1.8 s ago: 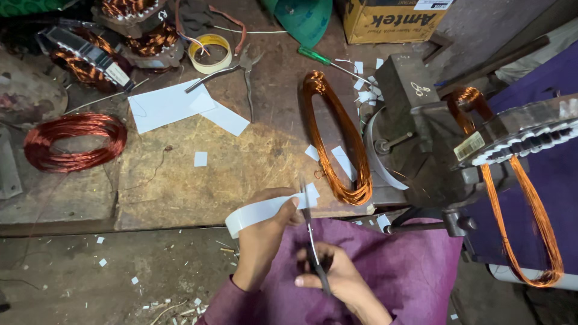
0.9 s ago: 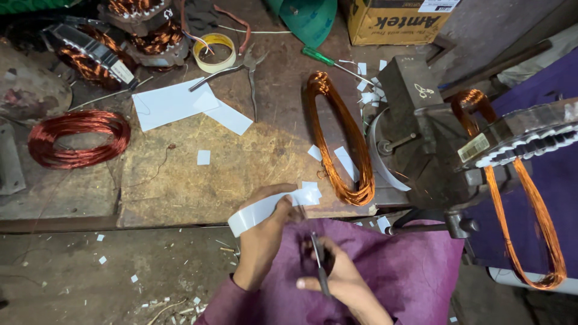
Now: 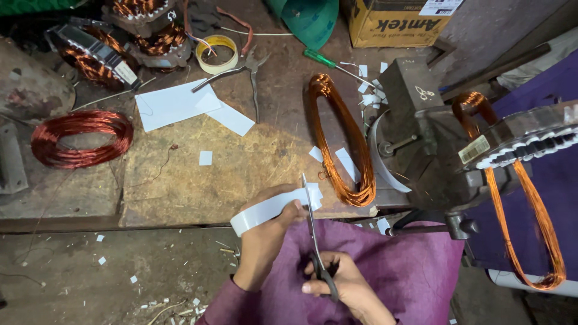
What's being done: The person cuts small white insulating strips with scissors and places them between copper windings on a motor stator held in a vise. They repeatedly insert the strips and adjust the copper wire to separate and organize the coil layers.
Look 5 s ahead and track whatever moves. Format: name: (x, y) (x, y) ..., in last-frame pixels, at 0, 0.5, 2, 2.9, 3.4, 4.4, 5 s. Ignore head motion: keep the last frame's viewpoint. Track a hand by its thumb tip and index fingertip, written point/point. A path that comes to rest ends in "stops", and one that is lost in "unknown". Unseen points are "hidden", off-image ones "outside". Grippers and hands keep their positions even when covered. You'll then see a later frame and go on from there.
long white insulating strip: (266, 209) (264, 210) (256, 216) (262, 216) (263, 216) (260, 217) (259, 218)
right hand: (300, 289)/(304, 272) (303, 288)/(305, 259) (301, 291)/(304, 257) (302, 290)/(303, 263) (300, 290)/(305, 274) stops

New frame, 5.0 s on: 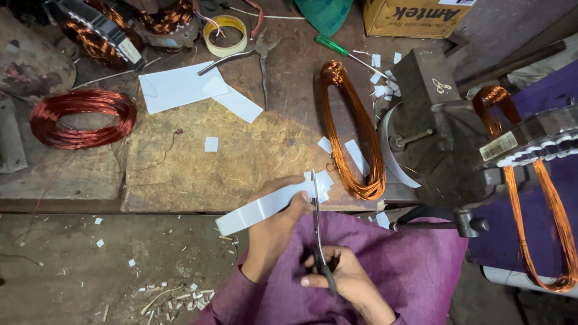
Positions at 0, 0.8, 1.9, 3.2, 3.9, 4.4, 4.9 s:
black-handled scissors: (319, 235) (319, 238) (317, 234) (319, 234) (319, 236) (316, 236) (267, 156)
long white insulating strip: (262, 208) (256, 207) (276, 200) (298, 195) (309, 195) (304, 195) (239, 201)
left hand: (302, 195)/(303, 183) (300, 192)/(300, 182) (304, 193)/(302, 185) (306, 195)/(306, 184) (306, 195)/(300, 180) (302, 190)/(294, 171) (235, 210)/(225, 199)
right hand: (299, 283)/(305, 265) (304, 279)/(308, 248) (300, 282)/(306, 265) (299, 279)/(304, 261) (300, 282)/(302, 251) (297, 286)/(304, 269) (276, 206)/(282, 185)

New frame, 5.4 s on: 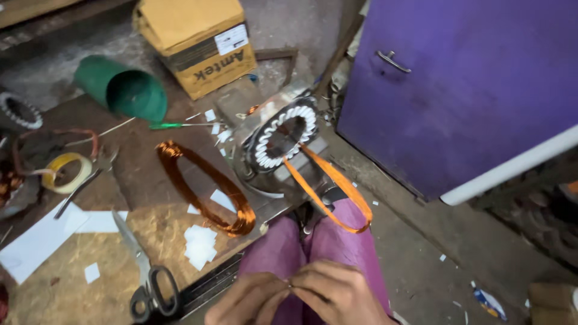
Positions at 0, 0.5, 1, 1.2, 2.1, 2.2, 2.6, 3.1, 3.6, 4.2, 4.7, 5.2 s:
long white insulating strip: (290, 283) (297, 153) hidden hidden hidden hidden hidden hidden hidden hidden hidden hidden
orange copper wire coil: (325, 185) (325, 185) (325, 185) (325, 185) (325, 185) (325, 185) (325, 185) (324, 196) (313, 195) (289, 157) (290, 160) (281, 160)
small white insulating piece: hidden hidden hidden hidden (279, 194) (290, 143) (283, 132) hidden hidden hidden hidden hidden
left hand: (284, 290)/(282, 284) (268, 167)/(257, 127) (195, 160)/(198, 138) (151, 216)/(165, 212) (244, 202)/(228, 178) (220, 125)/(216, 114) (271, 125)/(274, 114) (270, 138)/(277, 119) (210, 150)/(234, 143) (239, 149)/(270, 173) (269, 125)/(258, 125) (279, 120)/(278, 109)
right hand: (295, 289)/(296, 278) (298, 156)/(305, 149) (231, 240)/(230, 222) (226, 264)/(219, 250) (287, 194)/(293, 189) (295, 157)/(299, 153) (286, 144)/(293, 135) (345, 252)/(338, 242) (310, 254)/(321, 231) (313, 152)/(317, 155) (296, 142)/(310, 138) (306, 137)/(310, 131)

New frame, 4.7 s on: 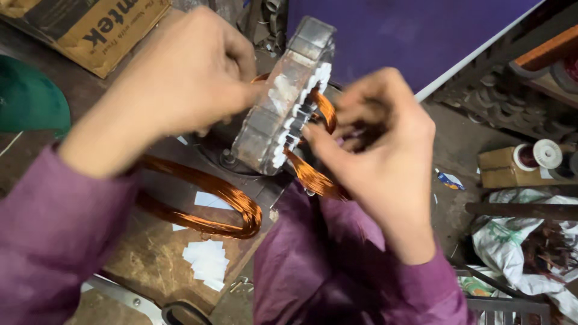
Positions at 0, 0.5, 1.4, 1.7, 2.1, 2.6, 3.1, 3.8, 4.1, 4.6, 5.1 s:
orange copper wire coil: (316, 149) (311, 160) (311, 167) (313, 169) (317, 170) (326, 163) (336, 137) (309, 146) (309, 142) (312, 142) (313, 145)
left hand: (252, 98)/(233, 103) (281, 93)/(275, 77) (277, 101)/(272, 88) (275, 104)/(272, 89) (277, 106)/(276, 90) (284, 84)/(278, 90) (259, 112)/(276, 98) (236, 135)/(253, 112) (237, 137)/(251, 114) (239, 145)/(261, 108) (250, 139)/(249, 117)
right hand: (318, 121)/(342, 110) (334, 109)/(341, 99) (330, 120)/(339, 110) (332, 120)/(343, 112) (341, 119)/(348, 120) (327, 109)/(340, 99) (344, 149)/(345, 123) (295, 166)/(301, 158) (300, 157)/(309, 159) (300, 161)/(311, 157) (301, 174)/(305, 164)

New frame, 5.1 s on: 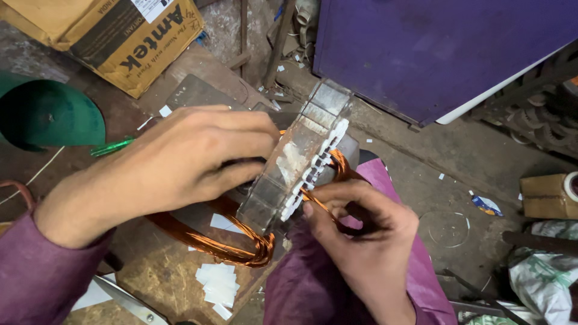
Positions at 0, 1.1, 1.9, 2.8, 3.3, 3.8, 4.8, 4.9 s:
orange copper wire coil: (325, 188) (352, 187) (353, 196) (342, 196) (346, 195) (358, 205) (321, 176) (322, 175)
left hand: (262, 177)/(262, 156) (267, 133)/(268, 128) (308, 193)/(274, 164) (294, 191)/(267, 169) (298, 187)/(274, 160) (302, 191)/(274, 168) (289, 216)/(260, 164) (263, 213)/(262, 150)
right hand: (313, 211)/(317, 203) (328, 220)/(325, 200) (398, 234)/(379, 216) (392, 244)/(373, 157) (405, 223)/(400, 205) outside (341, 158)/(338, 165) (329, 164)/(332, 147)

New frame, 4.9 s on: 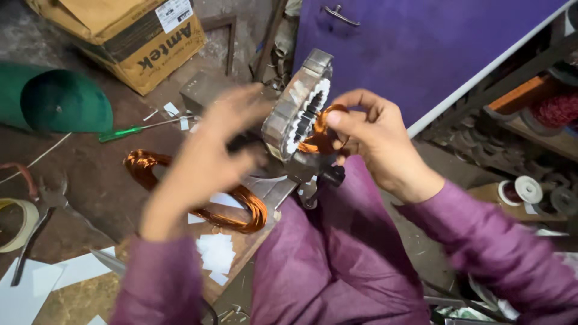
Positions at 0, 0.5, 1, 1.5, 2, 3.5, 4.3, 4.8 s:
orange copper wire coil: (320, 134) (323, 125) (328, 132) (333, 132) (325, 142) (314, 132) (314, 132) (318, 126)
small white insulating piece: hidden hidden hidden hidden hidden (299, 232) (321, 115) hidden
left hand: (277, 148)/(280, 93) (302, 103)/(282, 87) (310, 112)/(303, 92) (322, 113)/(317, 87) (307, 109)/(302, 93) (290, 226)/(281, 214) (292, 103)/(291, 94) (283, 123)/(292, 113)
right hand: (328, 112)/(328, 105) (316, 123)/(346, 96) (340, 117)/(343, 114) (339, 122)/(347, 123) (342, 126)/(346, 126) (305, 229)/(302, 218) (322, 117)/(327, 115) (313, 134)/(320, 119)

